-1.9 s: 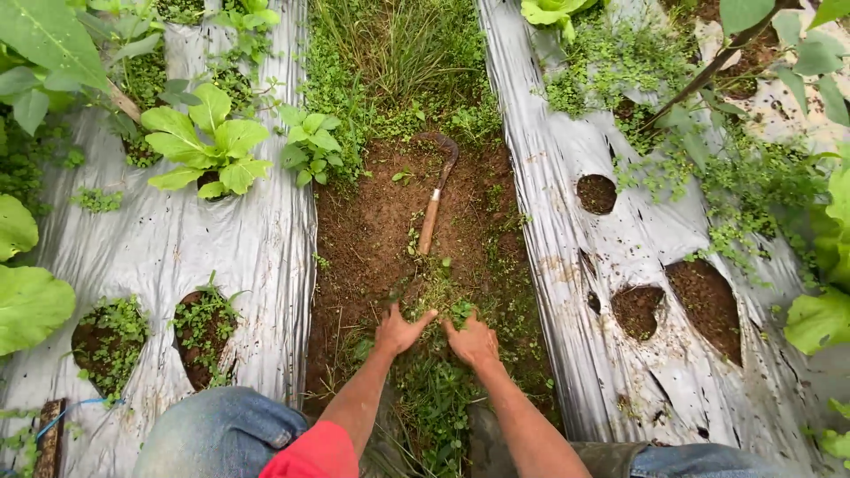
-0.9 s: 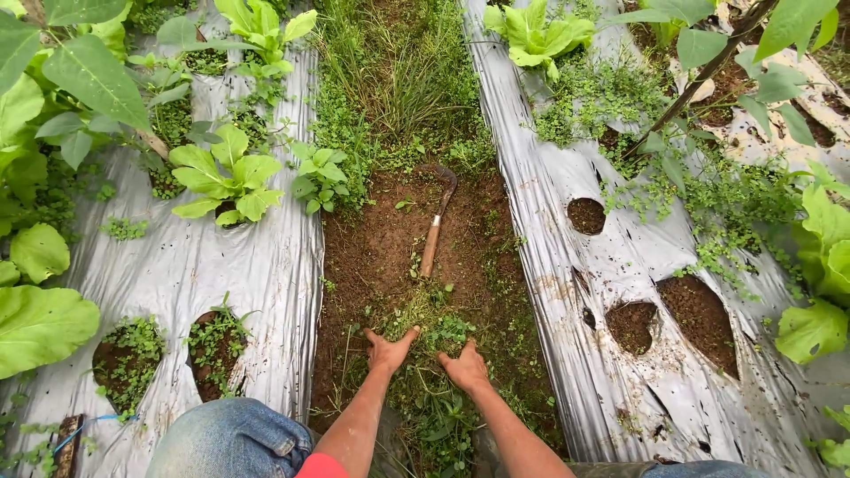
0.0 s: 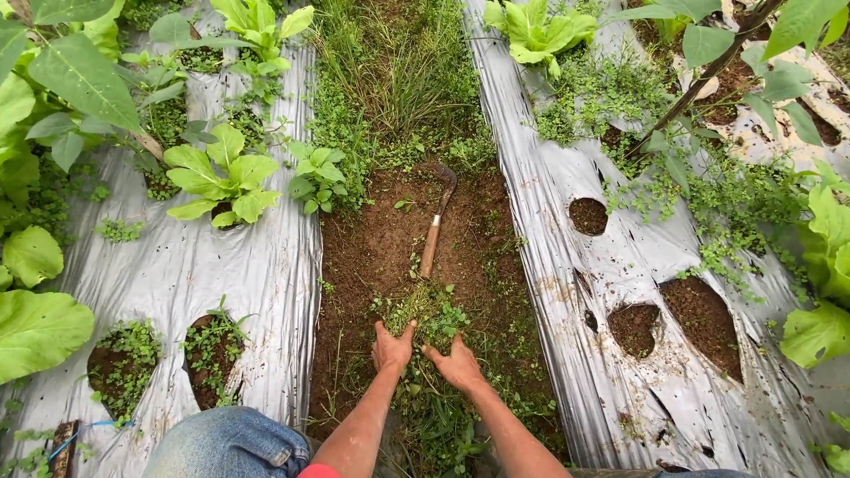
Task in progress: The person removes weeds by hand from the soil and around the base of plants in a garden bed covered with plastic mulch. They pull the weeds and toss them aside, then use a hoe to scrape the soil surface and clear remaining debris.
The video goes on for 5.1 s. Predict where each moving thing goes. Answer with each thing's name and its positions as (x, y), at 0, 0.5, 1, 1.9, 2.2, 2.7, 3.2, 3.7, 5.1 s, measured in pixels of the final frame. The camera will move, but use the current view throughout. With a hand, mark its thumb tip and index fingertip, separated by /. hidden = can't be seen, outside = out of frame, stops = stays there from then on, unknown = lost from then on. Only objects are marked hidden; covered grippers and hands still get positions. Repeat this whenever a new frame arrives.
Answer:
pile of loose weeds and grass: (425, 319) (426, 316) (430, 314) (430, 308) (440, 304) (440, 301) (440, 311) (423, 312) (423, 312)
left hand: (418, 322)/(385, 325) (421, 325)/(390, 323) (427, 322)/(390, 322) (428, 305)/(392, 302) (460, 295)/(456, 299) (456, 293)/(449, 291) (445, 294)/(439, 295) (468, 286)/(461, 267) (697, 286)/(687, 258)
right hand: (421, 347)/(455, 337) (448, 324)/(464, 304) (426, 352)/(433, 342) (451, 326)/(456, 316) (464, 311)/(465, 300) (457, 307)/(457, 301) (443, 327)/(451, 322) (539, 280)/(541, 276) outside

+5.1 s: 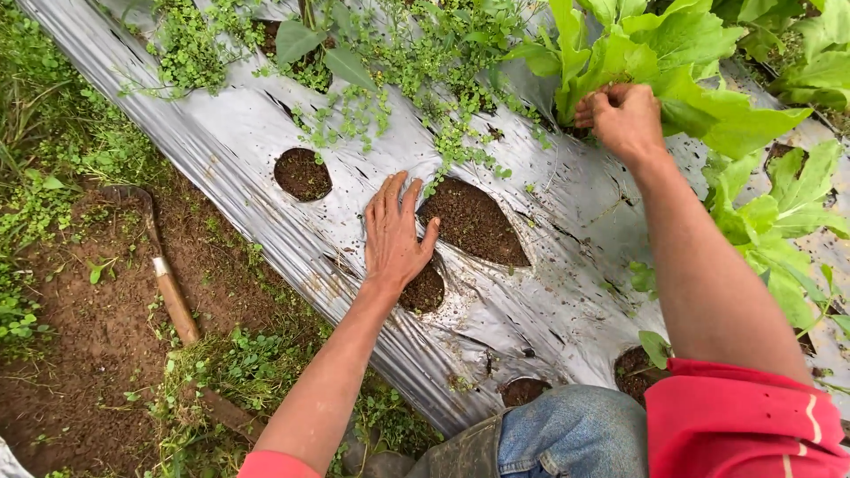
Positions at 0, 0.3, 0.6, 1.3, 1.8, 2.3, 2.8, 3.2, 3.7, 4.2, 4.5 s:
bunch of small-leaved weeds: (452, 86) (452, 86) (452, 86) (452, 86) (452, 86) (452, 86) (461, 117) (535, 110) (530, 112) (538, 113) (526, 109)
left hand: (438, 215)/(419, 179) (437, 219)/(421, 183) (435, 218)/(420, 182) (430, 184)/(421, 164) (428, 170)/(421, 153) stops
right hand: (590, 101)/(579, 105) (596, 142)/(603, 148) (588, 137)/(584, 149) (453, 145)/(447, 131) (458, 145)/(455, 141) (462, 138)/(459, 134) (481, 126)/(474, 126) (551, 120)/(546, 111) (534, 124)/(528, 107) (549, 129)/(549, 114) (538, 117)/(537, 102)

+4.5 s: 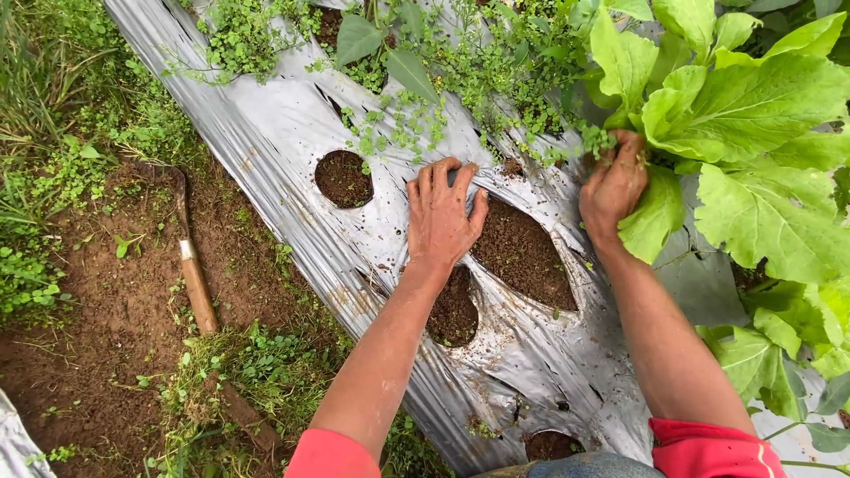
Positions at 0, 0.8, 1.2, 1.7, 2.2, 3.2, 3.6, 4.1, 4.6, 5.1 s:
bunch of small-leaved weeds: (598, 138) (538, 105) (544, 98) (562, 95) (545, 88) (549, 92) (528, 90) (494, 76) (513, 67) (482, 62)
right hand: (610, 149)/(612, 132) (531, 132)/(535, 105) (534, 116)/(562, 92) (567, 119)/(587, 96) (545, 123)/(557, 98) (540, 119)/(556, 102) (532, 153)/(524, 124) (503, 132)/(518, 78) (515, 123)/(560, 76) (497, 111)/(512, 60)

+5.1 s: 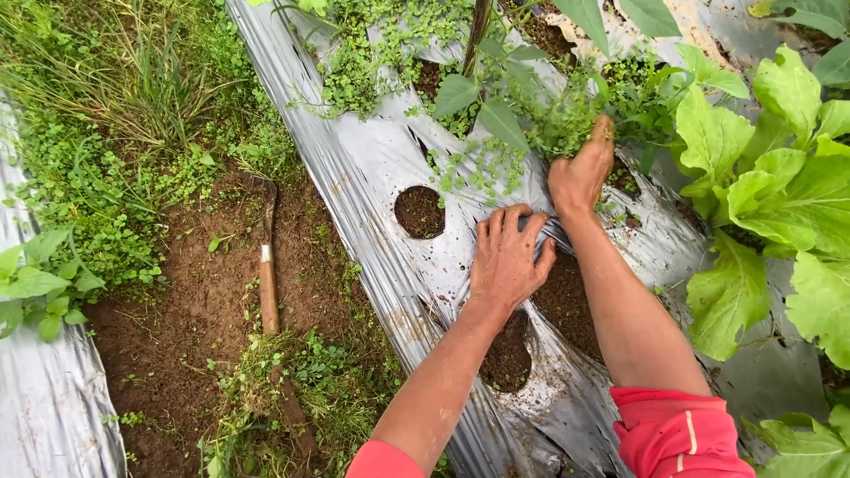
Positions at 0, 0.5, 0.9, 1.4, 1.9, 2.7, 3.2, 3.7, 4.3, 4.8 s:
bunch of small-leaved weeds: (564, 119) (536, 118) (564, 93) (539, 109) (576, 90) (517, 133) (532, 117) (599, 107) (325, 341) (342, 353)
left hand: (549, 242)/(543, 220) (548, 242)/(539, 224) (547, 242)/(538, 224) (546, 244)/(538, 224) (548, 243)/(539, 223) (543, 246)/(529, 229) (541, 244)/(530, 227) (543, 242)/(534, 223) (544, 386)/(557, 365) (566, 245)/(576, 218)
right hand: (573, 166)/(595, 121) (545, 149)/(555, 109) (558, 145)/(590, 105) (526, 134)/(539, 101) (557, 137)/(593, 98) (538, 172)/(531, 148) (541, 169)/(548, 126) (566, 148)/(583, 123) (343, 416)/(343, 332) (688, 177)/(678, 160)

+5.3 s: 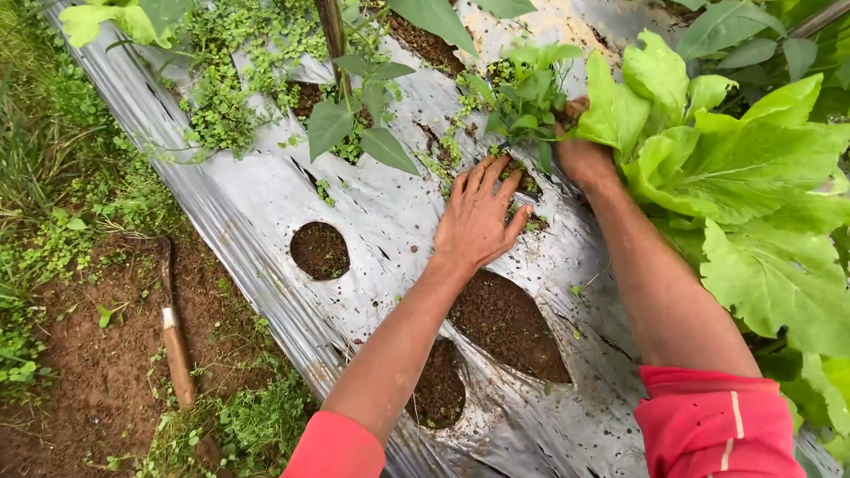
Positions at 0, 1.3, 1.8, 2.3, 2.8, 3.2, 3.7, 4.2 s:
tuft of leafy weeds: (534, 77) (522, 71) (521, 64) (503, 62) outside (457, 91) (483, 73) (559, 94)
right hand: (576, 120)/(584, 121) (535, 111)/(543, 108) (521, 88)/(539, 62) (502, 91)/(518, 49) outside (464, 128)/(473, 88) (496, 95)/(485, 79) (571, 136)/(573, 128)

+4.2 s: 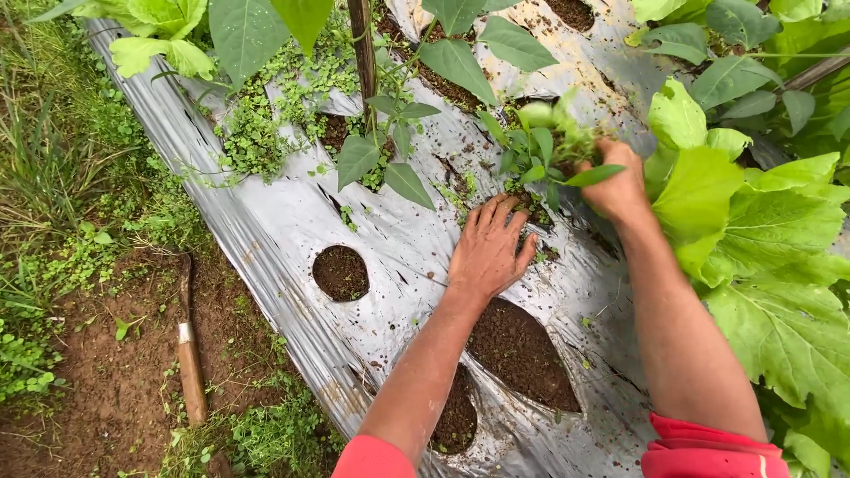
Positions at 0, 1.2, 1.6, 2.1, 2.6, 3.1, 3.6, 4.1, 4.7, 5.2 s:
tuft of leafy weeds: (568, 133) (558, 94) (580, 145) (532, 158) (531, 159) (552, 144) (544, 144) (520, 163) (527, 162) (529, 156)
left hand: (534, 239)/(525, 218) (532, 235)/(522, 219) (529, 233)/(521, 207) (527, 234)/(518, 209) (527, 236)/(519, 206) (532, 243)/(525, 196) (531, 242)/(520, 190) (525, 248)/(517, 204) stops
right hand: (579, 171)/(581, 164) (531, 114)/(534, 116) (562, 177)/(566, 175) (541, 190)/(549, 173) (540, 189)/(543, 179) (545, 183)/(550, 184) (550, 182)/(554, 176) (534, 185)/(541, 184) (533, 188)/(537, 180) (532, 183)/(543, 177)

